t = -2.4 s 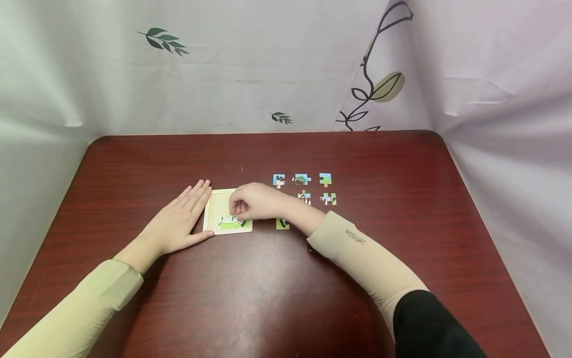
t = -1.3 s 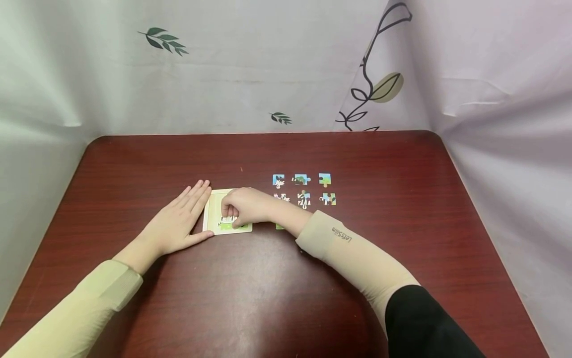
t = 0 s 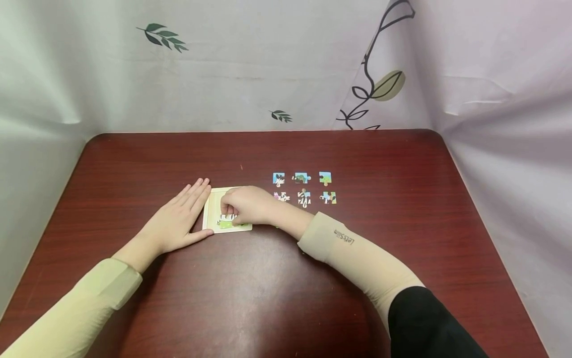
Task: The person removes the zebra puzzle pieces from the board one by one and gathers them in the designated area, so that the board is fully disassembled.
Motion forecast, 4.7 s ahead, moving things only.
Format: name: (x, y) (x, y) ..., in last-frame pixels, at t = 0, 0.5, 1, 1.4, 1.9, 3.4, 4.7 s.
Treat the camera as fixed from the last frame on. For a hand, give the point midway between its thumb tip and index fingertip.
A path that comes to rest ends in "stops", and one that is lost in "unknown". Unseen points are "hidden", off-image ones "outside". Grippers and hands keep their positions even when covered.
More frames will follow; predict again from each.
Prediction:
zebra puzzle edge piece with grass and legs: (226, 222) (227, 223) (234, 219) (262, 212) (293, 213) (306, 221) (305, 223)
right hand: (225, 220) (220, 218) (229, 213) (257, 206) (290, 206) (304, 215) (274, 211)

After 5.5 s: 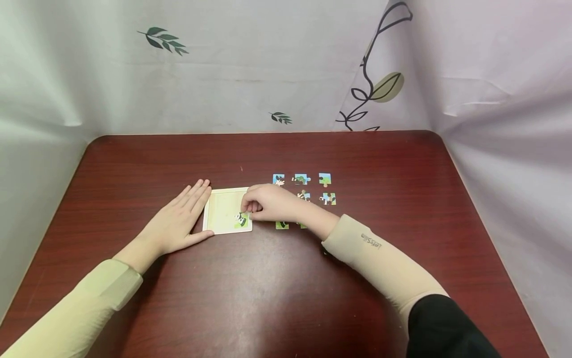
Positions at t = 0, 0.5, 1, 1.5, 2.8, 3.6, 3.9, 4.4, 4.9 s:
zebra puzzle corner piece with grass: (241, 220) (241, 220) (241, 219) (241, 219) (255, 214) (306, 208) (321, 213) (333, 221) (332, 221)
right hand: (241, 215) (234, 220) (234, 222) (233, 222) (246, 209) (301, 202) (317, 207) (328, 215) (327, 215)

